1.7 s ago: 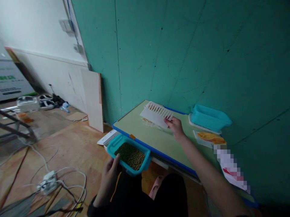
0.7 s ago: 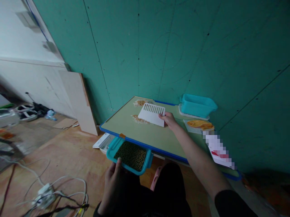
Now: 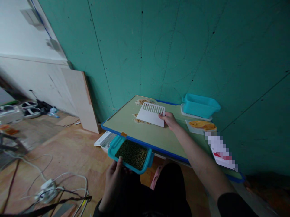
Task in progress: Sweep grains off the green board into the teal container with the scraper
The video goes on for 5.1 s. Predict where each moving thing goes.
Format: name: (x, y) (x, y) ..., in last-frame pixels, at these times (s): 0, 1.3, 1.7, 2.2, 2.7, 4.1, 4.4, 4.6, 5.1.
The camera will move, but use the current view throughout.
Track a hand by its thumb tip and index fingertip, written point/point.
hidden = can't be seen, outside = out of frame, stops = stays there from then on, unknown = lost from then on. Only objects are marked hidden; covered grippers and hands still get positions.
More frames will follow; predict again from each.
white slotted scraper: (151, 114) (143, 117) (143, 117) (146, 118) (146, 119) (142, 129) (138, 128) (140, 113) (139, 118)
left hand: (123, 158)/(125, 163) (122, 158)/(124, 163) (121, 158)/(124, 163) (122, 157)/(124, 162) (123, 158)/(124, 162) (123, 155)/(126, 159) (123, 153)/(125, 157) (122, 155)/(125, 158) (122, 158)/(125, 163)
right hand: (157, 115)/(159, 116) (150, 118)/(151, 118) (149, 119)/(151, 119) (152, 119)/(154, 119) (152, 120)/(155, 120) (150, 133)/(149, 132) (147, 132)/(146, 131) (146, 117)/(147, 117) (145, 120)/(146, 120)

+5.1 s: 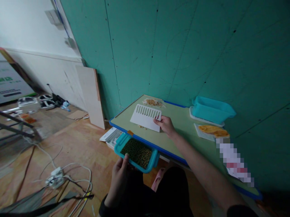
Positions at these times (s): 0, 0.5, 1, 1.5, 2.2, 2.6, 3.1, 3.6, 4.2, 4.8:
white slotted scraper: (146, 118) (147, 117) (145, 118) (144, 119) (141, 122) (140, 123) (141, 124) (154, 121) (171, 147) (158, 140)
left hand: (128, 155)/(130, 161) (129, 156)/(131, 159) (130, 155)/(131, 161) (130, 155)/(132, 158) (127, 156)/(130, 158) (129, 155)/(130, 162) (129, 155)/(130, 159) (128, 156)/(131, 159) (129, 156)/(131, 158) (123, 155)/(126, 152)
right hand: (153, 120)/(154, 120) (153, 119)/(154, 119) (152, 120)/(153, 120) (151, 122)/(151, 122) (148, 125)/(149, 124) (148, 126)/(148, 125) (148, 127)/(148, 125) (163, 127)/(162, 125) (180, 161)/(178, 158) (167, 150)/(164, 148)

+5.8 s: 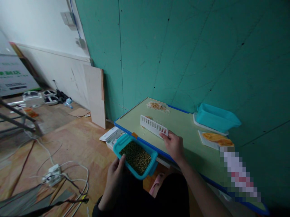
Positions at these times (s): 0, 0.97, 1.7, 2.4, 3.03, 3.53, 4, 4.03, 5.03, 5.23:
teal container with beans: (135, 157) (132, 153) (139, 158) (139, 158) (142, 161) (139, 158) (137, 157) stops
white slotted scraper: (154, 127) (146, 134) (179, 132) (172, 136) (175, 153) (165, 127) (154, 109) (154, 109) (152, 110) (150, 112)
left hand: (126, 157)/(128, 156) (122, 148)/(123, 154) (132, 159)/(131, 164) (132, 158)/(133, 161) (135, 161)/(135, 167) (130, 158)/(132, 157) (129, 157)/(131, 159) stops
right hand: (161, 133)/(160, 132) (155, 140)/(153, 140) (187, 141)/(185, 140) (181, 144)/(179, 143) (184, 168)/(181, 162) (172, 137)/(171, 136) (158, 110)/(158, 109) (158, 110)/(158, 109) (156, 112)/(157, 112) (155, 113)/(156, 113)

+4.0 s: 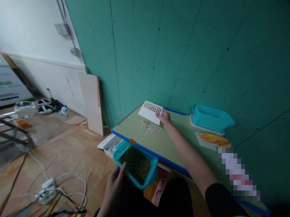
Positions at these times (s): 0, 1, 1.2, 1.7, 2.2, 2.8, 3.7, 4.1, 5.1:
teal container with beans: (135, 164) (136, 163) (136, 164) (136, 163) (132, 163) (127, 161) (130, 161) stops
white slotted scraper: (151, 113) (149, 114) (147, 116) (144, 117) (141, 118) (141, 120) (138, 120) stops
left hand: (128, 165)/(129, 168) (128, 165)/(128, 170) (127, 165)/(128, 169) (127, 164)/(128, 171) (122, 164)/(123, 167) (117, 161)/(118, 165) (120, 162)/(122, 167) stops
right hand: (154, 114)/(155, 113) (153, 116)/(154, 115) (152, 117)/(153, 117) (150, 118)/(150, 118) (147, 120)/(148, 119) (147, 121)/(148, 120) (145, 122)/(146, 121) stops

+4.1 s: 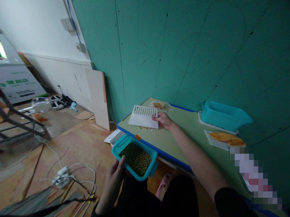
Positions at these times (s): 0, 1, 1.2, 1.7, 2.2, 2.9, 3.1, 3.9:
white slotted scraper: (144, 116) (143, 118) (142, 119) (141, 120) (148, 119) (146, 125) (145, 125) (139, 126)
left hand: (125, 158)/(127, 163) (125, 158)/(127, 163) (125, 158)/(127, 163) (125, 158)/(127, 165) (122, 156)/(123, 160) (124, 151)/(124, 157) stops
right hand: (151, 118)/(152, 118) (149, 120)/(150, 118) (149, 120)/(150, 119) (148, 121)/(148, 120) (154, 124)/(154, 124) (151, 132)/(151, 133) (150, 131)/(150, 133) (146, 131)/(145, 131)

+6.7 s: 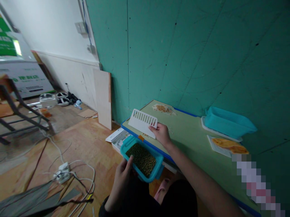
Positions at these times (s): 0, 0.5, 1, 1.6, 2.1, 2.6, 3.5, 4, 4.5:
teal container with beans: (142, 158) (138, 156) (137, 155) (139, 155) (139, 155) (141, 156) (143, 159) stops
white slotted scraper: (143, 123) (146, 123) (148, 126) (146, 125) (143, 126) (159, 126) (153, 128) (151, 128) (149, 127)
left hand: (134, 157)/(134, 163) (129, 155)/(130, 159) (128, 152)/(129, 158) (130, 153)/(131, 159) (131, 152)/(132, 159) unknown
right hand: (149, 127)/(149, 126) (152, 127)/(152, 126) (153, 129)/(154, 128) (151, 128)/(151, 128) (148, 130)/(148, 130) (166, 129)/(166, 129) (161, 131)/(161, 131) (157, 131)/(157, 131) (156, 130)/(156, 130)

